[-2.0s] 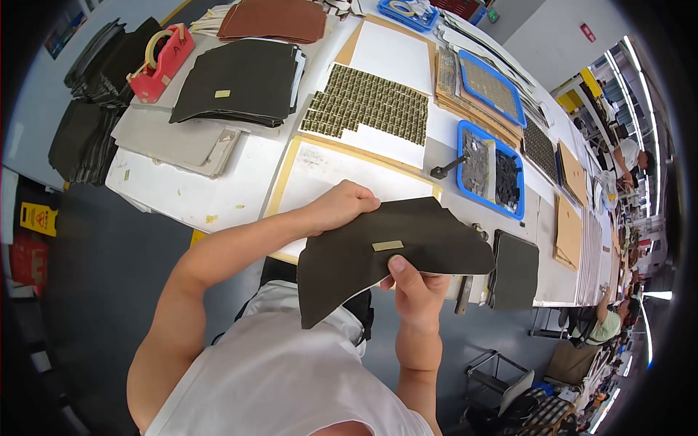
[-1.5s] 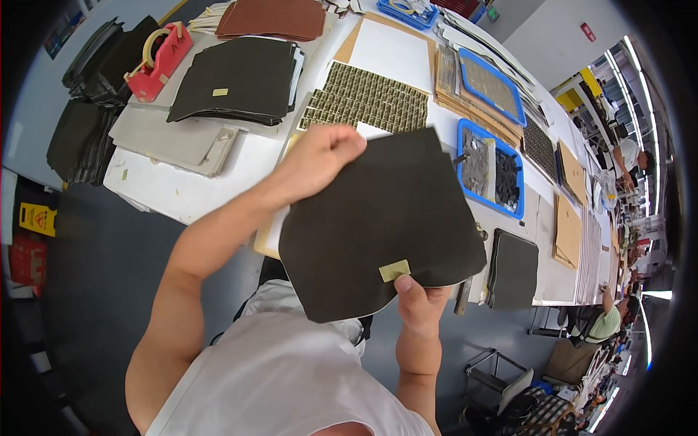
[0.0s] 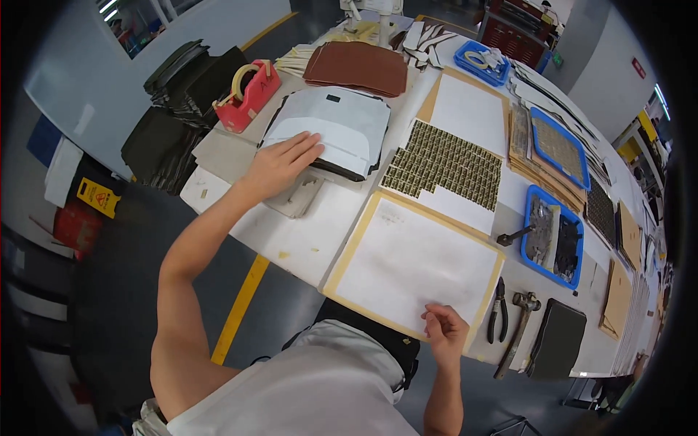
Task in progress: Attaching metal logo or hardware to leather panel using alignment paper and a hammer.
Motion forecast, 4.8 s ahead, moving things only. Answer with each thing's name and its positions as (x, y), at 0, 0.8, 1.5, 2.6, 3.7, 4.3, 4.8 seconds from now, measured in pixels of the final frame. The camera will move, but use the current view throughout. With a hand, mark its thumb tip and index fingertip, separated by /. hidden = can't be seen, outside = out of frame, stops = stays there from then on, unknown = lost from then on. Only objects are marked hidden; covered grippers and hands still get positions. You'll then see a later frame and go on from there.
dark leather panel with pale backing: (558, 340) (563, 344) (532, 298) (420, 284) (421, 284) (413, 272) (416, 264)
small gold metal logo plate: hidden hidden hidden hidden (447, 213) (458, 258) (427, 271)
left hand: (306, 156)/(319, 139) (300, 168)/(303, 127) (441, 288)/(454, 283) (432, 249)/(432, 233) (420, 262)/(432, 248) (427, 251)/(424, 245) (410, 266)/(428, 254)
right hand: (429, 315)/(427, 309) (522, 384)/(535, 371) (498, 357)/(503, 344) (445, 209)/(445, 203) (451, 218)/(450, 208) (451, 263)/(461, 259) (426, 276)/(433, 269)

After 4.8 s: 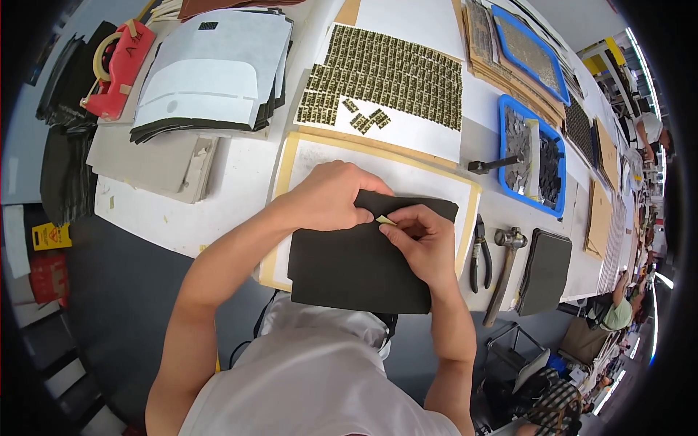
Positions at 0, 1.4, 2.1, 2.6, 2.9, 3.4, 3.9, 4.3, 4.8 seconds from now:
small gold metal logo plate: (385, 220) (383, 218) (382, 219) (371, 214) (371, 206) (373, 213) (374, 208) (373, 207) hidden
right hand: (385, 227)/(392, 217) (384, 223)/(390, 218) (387, 221)/(397, 214) (465, 208)/(472, 186) (437, 207)/(442, 200) (436, 218)/(444, 209) (435, 221)/(443, 211) (433, 224)/(440, 213) (467, 239)/(449, 217)

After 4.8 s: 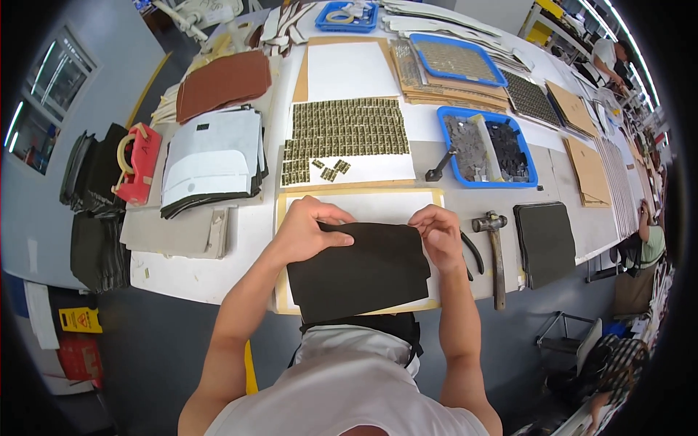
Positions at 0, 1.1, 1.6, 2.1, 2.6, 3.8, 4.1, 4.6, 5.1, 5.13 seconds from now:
dark leather panel with pale backing: (358, 268) (368, 252) (361, 261) stops
left hand: (352, 243)/(352, 224) (334, 210)/(336, 190) (362, 243)/(362, 225) (367, 250)/(371, 224) (368, 247)/(366, 220) (353, 238)/(357, 225) stops
right hand: (431, 231)/(413, 221) (421, 244)/(419, 240) (466, 212)/(470, 197) (463, 151)/(465, 141) (452, 138)/(454, 133) (376, 229)/(377, 223) stops

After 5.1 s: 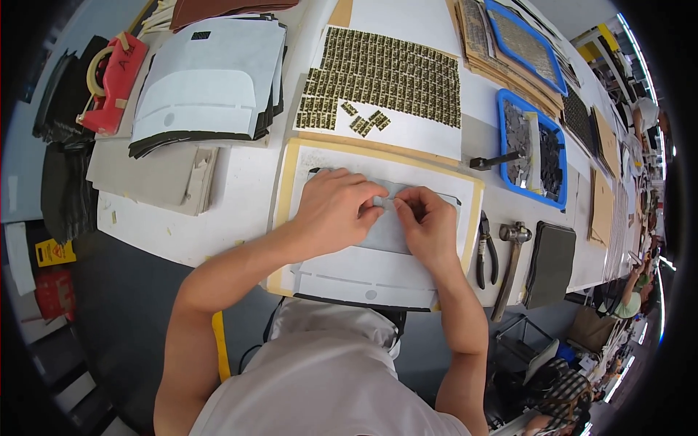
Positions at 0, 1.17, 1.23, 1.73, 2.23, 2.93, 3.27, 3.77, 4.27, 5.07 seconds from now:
small black cover patch: hidden hidden hidden hidden hidden (514, 204) (393, 203) stops
dark steel punch tool: (495, 161) (495, 161) (495, 161) (495, 161) (495, 161) (495, 161) (495, 161) (495, 161) (495, 161) (485, 152)
right hand: (398, 204)/(400, 202) (397, 209)/(398, 203) (397, 208)/(397, 203) (393, 207)/(393, 198) (542, 187)/(548, 177) (521, 196)/(519, 190) (404, 206)/(405, 199) (393, 214)/(398, 197) (398, 214)/(404, 201) (475, 160)/(479, 153)

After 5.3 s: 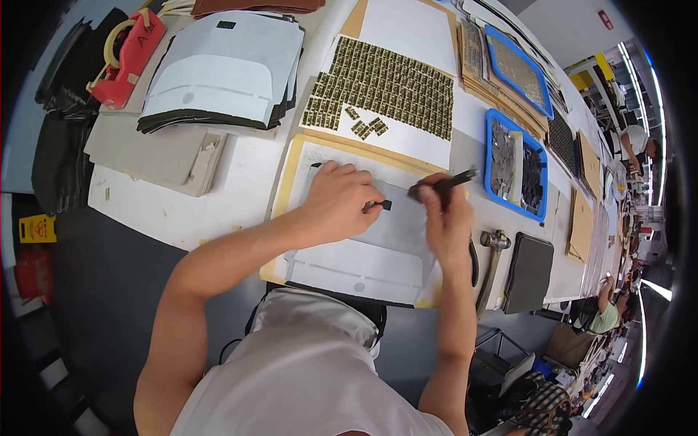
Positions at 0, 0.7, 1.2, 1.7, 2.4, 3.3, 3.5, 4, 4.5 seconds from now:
dark steel punch tool: (443, 184) (412, 202) (403, 200) (401, 198) (385, 191) (382, 188) (383, 186) (384, 187) (392, 191)
left hand: (374, 209)/(375, 204) (375, 211)/(377, 203) (372, 210)/(375, 200) (370, 211)/(373, 198) (367, 205)/(378, 193) (364, 199)/(374, 185) (366, 199)/(376, 184) (370, 198)/(378, 185) (377, 203)/(381, 194)
right hand: (424, 187)/(430, 182) (397, 202)/(402, 200) (388, 205)/(394, 201) (396, 216)/(398, 178) (392, 213)/(395, 160) (391, 205)/(389, 165) (391, 205)/(388, 166) (411, 225)/(416, 187) (478, 291)/(494, 269)

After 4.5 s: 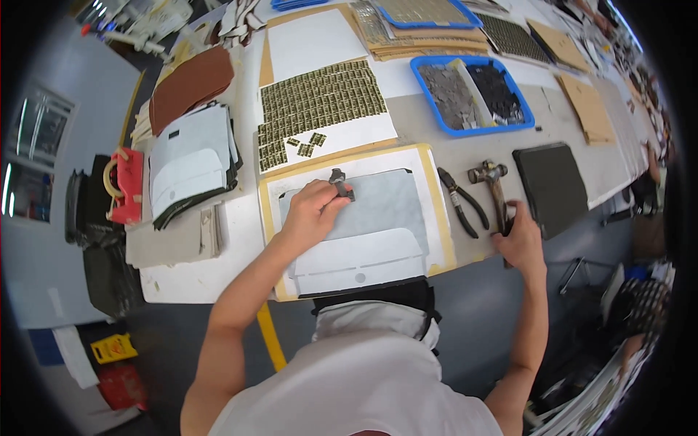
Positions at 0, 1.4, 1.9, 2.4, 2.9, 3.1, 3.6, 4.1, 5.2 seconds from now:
dark steel punch tool: (341, 185) (347, 186) (347, 187) (335, 186) (430, 115) (426, 116) (421, 122) stops
ball-peen hammer with wooden handle: (498, 207) hidden hidden (486, 154) (478, 195) stops
black-handled pliers: (461, 201) (461, 201) (461, 201) (461, 201) (457, 193) (457, 194) (400, 186) (390, 188) (390, 188)
left hand: (345, 202)/(345, 193) (356, 203)/(354, 190) (355, 203)/(353, 193) (348, 200)/(347, 190) (431, 131)/(425, 122) (427, 140)/(422, 124) (391, 300)/(392, 245) (392, 292)/(393, 242) (393, 291)/(392, 242)
right hand: (503, 232)/(508, 202) (538, 94)/(521, 108) (548, 114)/(530, 132) (491, 186)/(499, 193) (461, 229)/(473, 193) (467, 218)/(472, 183) (427, 197)/(414, 177) (419, 190)/(407, 180) (417, 190)/(409, 181)

